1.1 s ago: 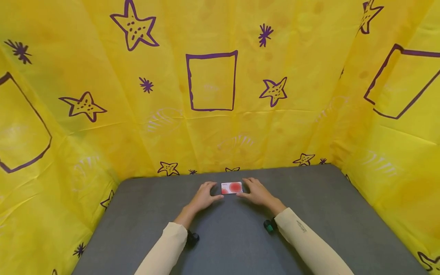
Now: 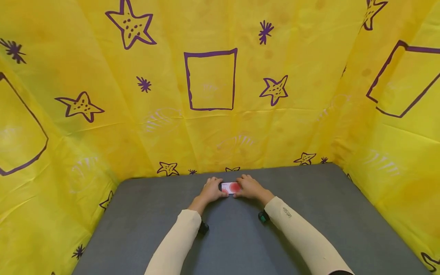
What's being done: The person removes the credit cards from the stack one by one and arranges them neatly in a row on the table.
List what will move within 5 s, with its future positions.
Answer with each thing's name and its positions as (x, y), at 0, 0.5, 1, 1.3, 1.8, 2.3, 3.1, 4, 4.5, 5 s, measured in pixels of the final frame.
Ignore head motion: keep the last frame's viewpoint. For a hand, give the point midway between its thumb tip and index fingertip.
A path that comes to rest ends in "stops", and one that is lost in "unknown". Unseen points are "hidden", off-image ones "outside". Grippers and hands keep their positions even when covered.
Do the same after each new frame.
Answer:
white card with red circles: (231, 188) (231, 188) (231, 187) (231, 187) (230, 188) (225, 194) (209, 206) (188, 216) (177, 220) (168, 223)
left hand: (223, 189) (225, 190) (225, 190) (224, 188) (223, 190) (217, 196) (201, 208) (179, 218) (168, 222) (158, 227)
right hand: (233, 191) (233, 191) (233, 191) (233, 190) (231, 192) (227, 196) (212, 209) (191, 219) (181, 223) (171, 226)

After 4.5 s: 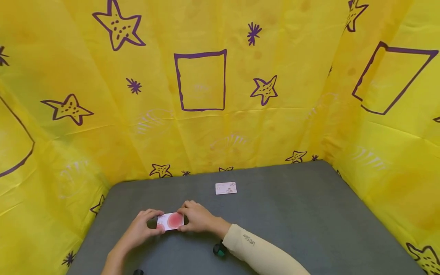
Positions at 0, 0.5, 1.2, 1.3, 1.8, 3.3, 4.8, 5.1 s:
white card with red circles: (170, 222) (161, 225) (152, 231) stops
left hand: (162, 224) (151, 229) (141, 236) (141, 237) (142, 237) (142, 236) (162, 206) (175, 201)
right hand: (174, 224) (164, 228) (154, 234) (154, 235) (155, 236) (156, 237) (189, 200) (199, 196)

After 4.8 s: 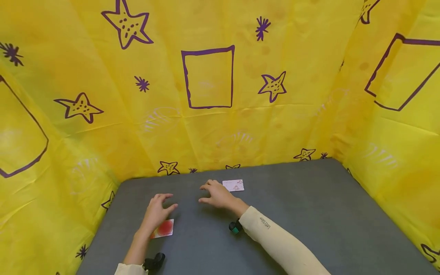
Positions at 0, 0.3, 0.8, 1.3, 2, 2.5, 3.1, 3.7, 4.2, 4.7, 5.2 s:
left hand: (170, 203) (182, 199) (197, 193) (206, 190) (220, 187) stops
right hand: (196, 197) (206, 193) (218, 188) (225, 183) (232, 185) stops

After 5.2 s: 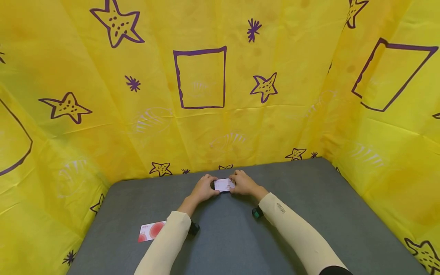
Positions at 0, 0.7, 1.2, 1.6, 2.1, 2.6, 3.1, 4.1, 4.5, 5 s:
pale pink patterned card: (224, 185) (222, 184) (218, 185) (215, 187) (212, 191) (206, 195) (202, 199) (190, 214) (185, 219) (180, 224)
left hand: (216, 187) (213, 187) (210, 188) (205, 191) (202, 195) (196, 198) (191, 204) (179, 219) (175, 224) (170, 230)
right hand: (227, 187) (224, 185) (221, 187) (217, 189) (214, 193) (209, 196) (204, 201) (192, 216) (188, 221) (184, 227)

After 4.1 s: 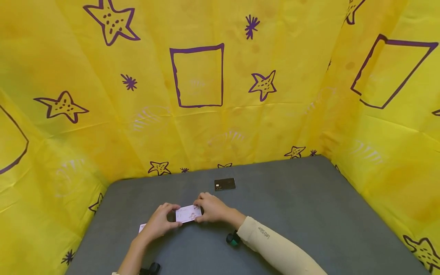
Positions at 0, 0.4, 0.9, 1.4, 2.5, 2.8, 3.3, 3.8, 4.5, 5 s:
pale pink patterned card: (188, 213) (184, 219) (181, 224) (180, 225) (178, 225) (179, 224) (181, 224) (172, 225) stops
left hand: (178, 218) (173, 223) (168, 229) (167, 231) (166, 231) (166, 231) (166, 231) (170, 224) (177, 204) (186, 200)
right hand: (191, 215) (186, 220) (183, 226) (181, 228) (180, 228) (181, 229) (179, 228) (183, 221) (192, 207) (200, 199)

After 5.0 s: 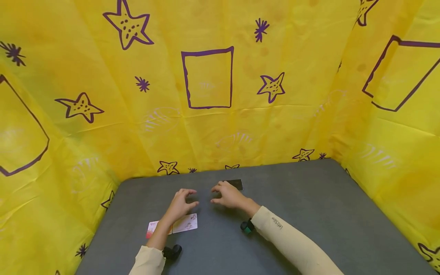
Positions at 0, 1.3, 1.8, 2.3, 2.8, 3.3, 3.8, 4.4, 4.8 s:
left hand: (194, 200) (216, 187) (224, 187) stops
right hand: (208, 199) (228, 182) (232, 184) (235, 186) stops

